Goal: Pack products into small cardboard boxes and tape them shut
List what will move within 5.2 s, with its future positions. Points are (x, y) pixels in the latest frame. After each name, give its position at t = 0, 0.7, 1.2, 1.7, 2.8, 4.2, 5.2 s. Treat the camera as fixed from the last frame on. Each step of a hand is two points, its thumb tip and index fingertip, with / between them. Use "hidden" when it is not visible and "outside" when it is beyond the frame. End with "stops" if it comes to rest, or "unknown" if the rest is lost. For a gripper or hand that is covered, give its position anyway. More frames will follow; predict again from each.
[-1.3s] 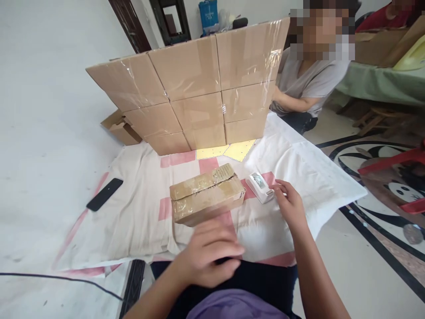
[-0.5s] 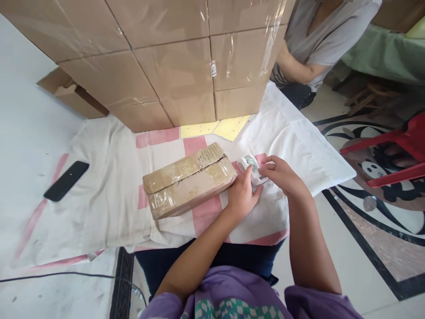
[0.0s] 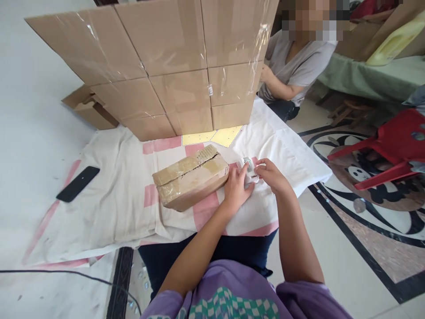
small white tape dispenser: (248, 171) (251, 170) (252, 172) (251, 173) (244, 169) (254, 178) (254, 175)
left hand: (253, 184)/(247, 164) (258, 185)/(252, 161) (259, 184)/(252, 161) (246, 174)/(251, 162) (248, 174)/(244, 159) (244, 169)/(250, 167) (245, 168)/(250, 167)
right hand: (254, 170)/(256, 166) (255, 174)/(257, 169) (257, 177)/(261, 172) (259, 178)/(265, 173) (262, 164)/(265, 162) (266, 181)/(265, 191) (264, 183)/(262, 191)

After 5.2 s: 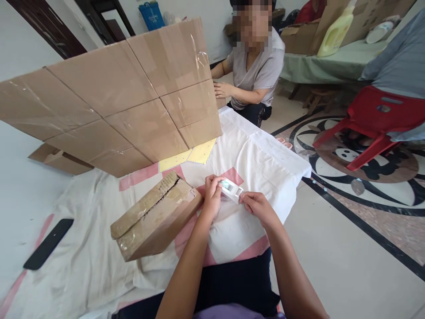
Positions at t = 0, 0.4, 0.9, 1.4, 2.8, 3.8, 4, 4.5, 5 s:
small white tape dispenser: (230, 190) (230, 189) (227, 186) (227, 159) (224, 162) stops
left hand: (220, 184)/(225, 181) (234, 192)/(233, 180) (233, 193)/(236, 181) (226, 169)/(236, 161) (225, 172)/(222, 168) (223, 175)/(217, 168) (223, 175)/(217, 169) (221, 173)/(217, 169) (222, 171)/(219, 171)
right hand: (241, 196)/(241, 205) (240, 196)/(242, 204) (236, 196)/(240, 205) (225, 173)/(222, 179) (220, 142)/(219, 149) stops

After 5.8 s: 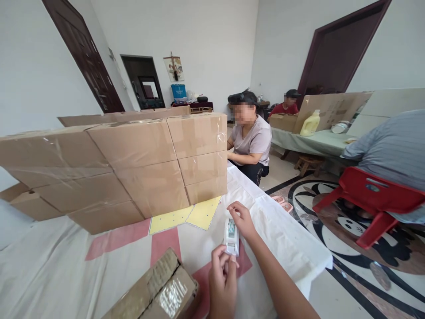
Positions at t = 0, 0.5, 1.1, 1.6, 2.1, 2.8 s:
taped brown cardboard box: (159, 292) (159, 292) (159, 292) outside outside outside
strip of clear tape: hidden (225, 278) (222, 260) (159, 286) (157, 292) (166, 284)
right hand: (229, 208)/(229, 214) (232, 286)/(226, 284) (228, 260)/(227, 272) (175, 281)/(171, 297) (169, 289)/(174, 302) (175, 288)/(179, 295)

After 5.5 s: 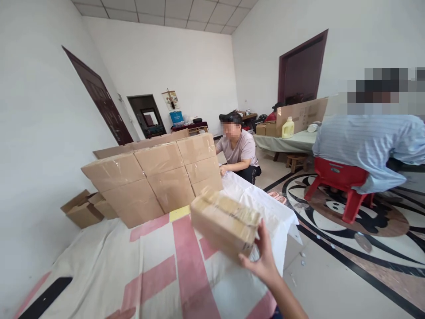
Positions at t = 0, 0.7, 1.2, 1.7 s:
taped brown cardboard box: (224, 223) (234, 181) (234, 181) hidden
right hand: (241, 252)/(262, 220) (233, 199)/(234, 196) (113, 230)/(110, 228) (86, 221)/(88, 211)

